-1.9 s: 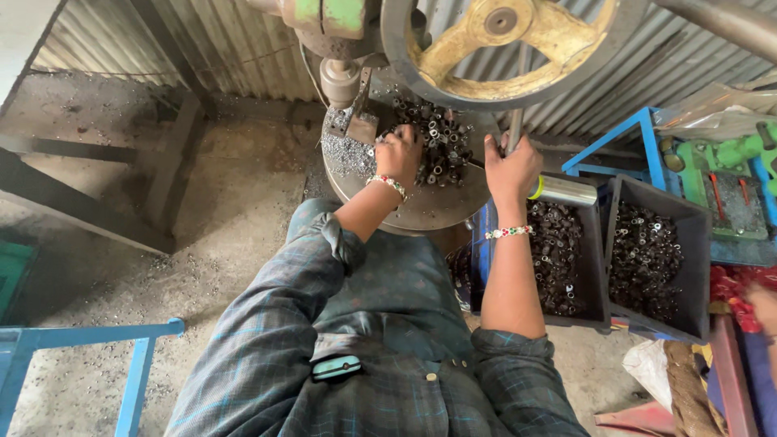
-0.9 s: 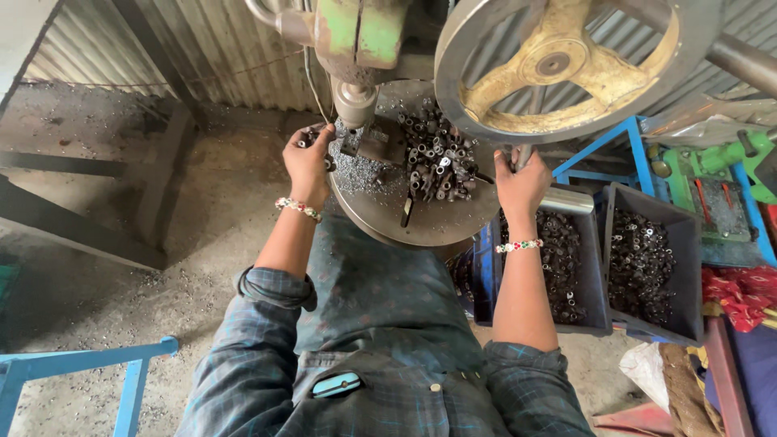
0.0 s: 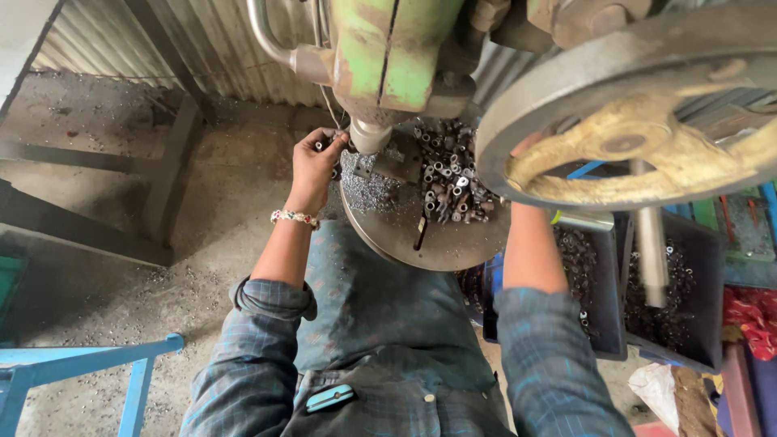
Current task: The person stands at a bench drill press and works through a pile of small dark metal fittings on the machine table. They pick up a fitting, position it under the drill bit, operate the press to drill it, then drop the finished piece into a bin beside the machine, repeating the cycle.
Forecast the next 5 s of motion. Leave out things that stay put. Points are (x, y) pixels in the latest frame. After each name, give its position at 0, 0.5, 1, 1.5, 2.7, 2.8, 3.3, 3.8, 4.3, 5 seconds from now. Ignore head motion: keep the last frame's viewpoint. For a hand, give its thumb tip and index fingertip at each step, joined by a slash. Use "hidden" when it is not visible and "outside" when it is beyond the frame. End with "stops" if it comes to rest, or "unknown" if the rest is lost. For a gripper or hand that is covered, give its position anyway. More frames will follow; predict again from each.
steel drill press feed lever: (651, 249) (541, 146) (550, 139) (556, 136) (568, 126) (565, 117) (557, 116) (558, 115) (562, 117) (693, 236)
handful of small dark metal fittings: (328, 148) (308, 149) (327, 148) (330, 159) (268, 174) (304, 199) (383, 188) (324, 173) (325, 149) (334, 157)
left hand: (346, 136)/(346, 140) (318, 134)/(318, 139) (327, 121)/(332, 135) (340, 129)/(340, 140) (251, 154)/(258, 157) (295, 172)/(300, 174) (392, 200)/(382, 181) (329, 153)/(332, 147) (343, 135)/(343, 133) (345, 141)/(346, 133)
right hand: (507, 109)/(542, 99) (500, 164)/(542, 158) (504, 183)/(554, 168) (508, 184)/(544, 173) (516, 177)/(544, 175) (511, 167)/(538, 166) (512, 159)/(535, 165) (513, 159)/(535, 164) (516, 160)/(535, 159) (512, 126)/(538, 115)

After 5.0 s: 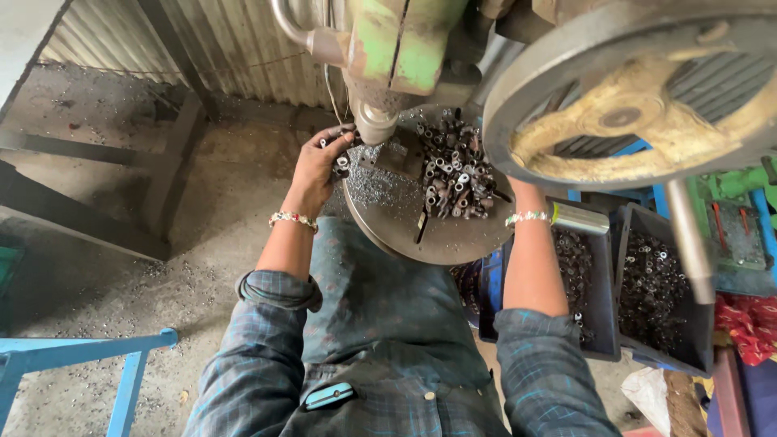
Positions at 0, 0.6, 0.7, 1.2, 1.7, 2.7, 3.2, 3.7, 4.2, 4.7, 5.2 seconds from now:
steel drill press feed lever: (686, 237) (708, 246) (660, 248) (720, 212) (566, 110) (561, 118) (562, 125) (558, 130) (615, 234) (564, 134) (537, 161)
handful of small dark metal fittings: (338, 152) (331, 143) (330, 143) (344, 154) (333, 150) (338, 143) (339, 149) (336, 149) (337, 150) (286, 124) (330, 269)
left hand: (349, 136)/(350, 128) (347, 144)/(347, 138) (350, 138)/(351, 133) (349, 130)/(352, 124) (330, 123)/(329, 122) (337, 115)/(335, 124) (334, 120)/(331, 133) (346, 124)/(343, 132) (354, 128)/(347, 137) (268, 93)/(273, 97) (329, 243)/(335, 245)
right hand: (512, 127)/(538, 116) (511, 126)/(539, 119) (518, 115)/(547, 108) (498, 130)/(522, 117) (510, 179)/(556, 164) (508, 176)/(545, 168) (509, 177)/(544, 168) (510, 176)/(542, 169) (519, 91)/(557, 77) (513, 190)/(558, 177) (499, 186)/(545, 165)

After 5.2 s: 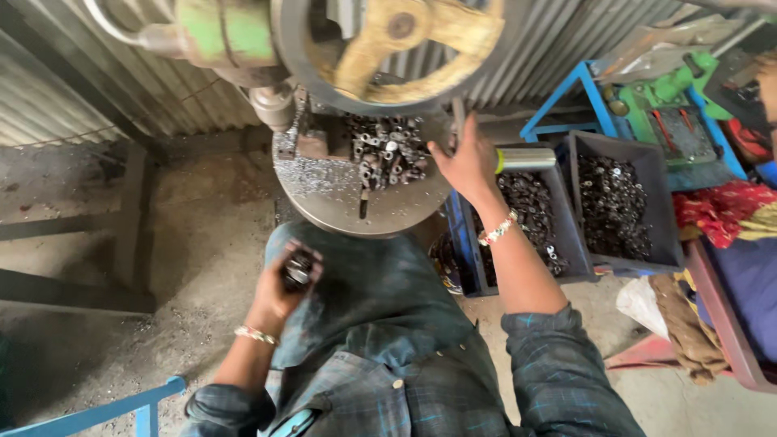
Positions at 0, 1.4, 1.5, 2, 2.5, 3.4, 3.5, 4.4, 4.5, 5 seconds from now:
steel drill press feed lever: (459, 112) (462, 96) (464, 97) (461, 61) (464, 63) (472, 70) (467, 76) stops
handful of small dark metal fittings: hidden (371, 165) (370, 163) (357, 191) (259, 175) (274, 139) (271, 138) (252, 145) (261, 146) (264, 147)
left hand: (290, 245)/(297, 246) (381, 178)/(378, 157) (377, 180)/(378, 157) (361, 189)/(361, 177) (254, 171)/(254, 161) (269, 128)/(272, 122) (268, 126)/(267, 124) (241, 128)/(244, 142) (255, 127)/(256, 143) (263, 122)/(263, 136)
right hand: (432, 145)/(468, 114) (431, 131)/(460, 116) (432, 130)/(461, 116) (434, 126)/(460, 112) (435, 125)/(459, 110) (437, 126)/(464, 110) (431, 121)/(451, 101) (433, 131)/(462, 117) stops

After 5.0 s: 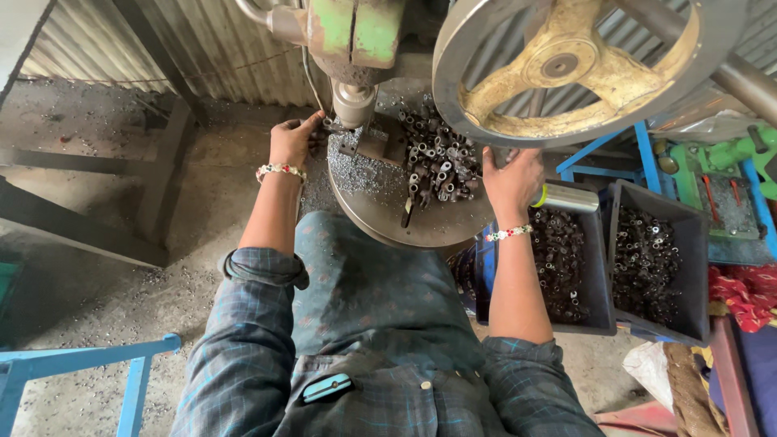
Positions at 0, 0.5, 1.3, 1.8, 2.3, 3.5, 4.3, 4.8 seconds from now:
steel drill press feed lever: (535, 106) (536, 123) (697, 184) (527, 124) (529, 109) (536, 114) (683, 202) (665, 201)
handful of small dark metal fittings: (318, 134) (326, 142) (314, 129) (378, 186) (365, 176) (326, 130) stops
left hand: (322, 110)/(319, 123) (332, 115)/(330, 127) (301, 95)/(303, 112) (397, 182)/(388, 180) (374, 170)/(368, 169) (341, 133)/(339, 122) (335, 126)/(336, 127) (333, 124)/(335, 122)
right hand: (487, 150)/(521, 144) (488, 153)/(510, 146) (484, 110)/(516, 96) (489, 147)/(540, 127) (488, 150)/(530, 128) (492, 143)/(514, 138) (483, 96)/(500, 90) (493, 93)/(533, 68)

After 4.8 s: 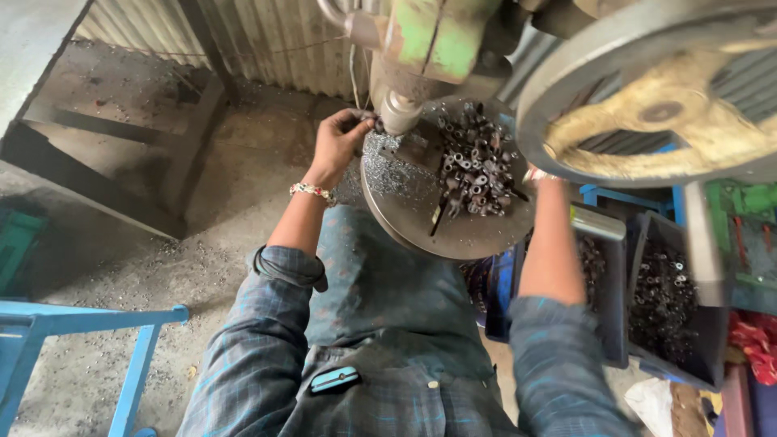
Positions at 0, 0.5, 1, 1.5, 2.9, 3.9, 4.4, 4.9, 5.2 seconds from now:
steel drill press feed lever: (702, 243) (586, 116) (584, 132) (701, 248) (582, 122) (568, 147) (582, 118) (582, 125) (560, 130)
handful of small dark metal fittings: (364, 127) (354, 129) (358, 124) (364, 132) (275, 146) (401, 203) (357, 146) (358, 141) (363, 140)
left hand: (371, 122)/(373, 120) (358, 113)/(355, 129) (362, 106)/(357, 115) (375, 115)/(373, 128) (260, 127)/(264, 128) (416, 187)/(417, 187) (356, 121)/(360, 117) (362, 114)/(361, 113) (371, 114)/(372, 118)
right hand: (536, 109)/(580, 89) (524, 170)/(585, 148) (528, 170)/(558, 174) (530, 120)/(572, 108) (523, 176)/(578, 163) (524, 168)/(565, 158) (530, 170)/(578, 154) (530, 169)/(567, 159) (524, 156)/(555, 146)

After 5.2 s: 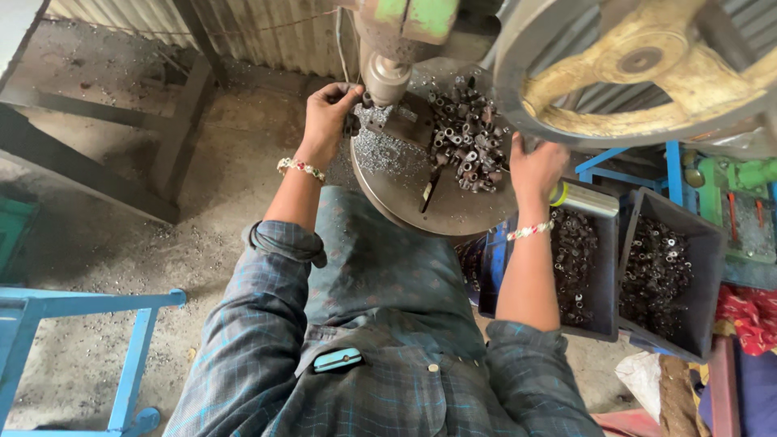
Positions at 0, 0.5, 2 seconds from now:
steel drill press feed lever: (552, 103) (630, 198) (631, 201)
right hand: (516, 131)/(548, 120) (537, 62)/(578, 43) (531, 63)/(582, 39)

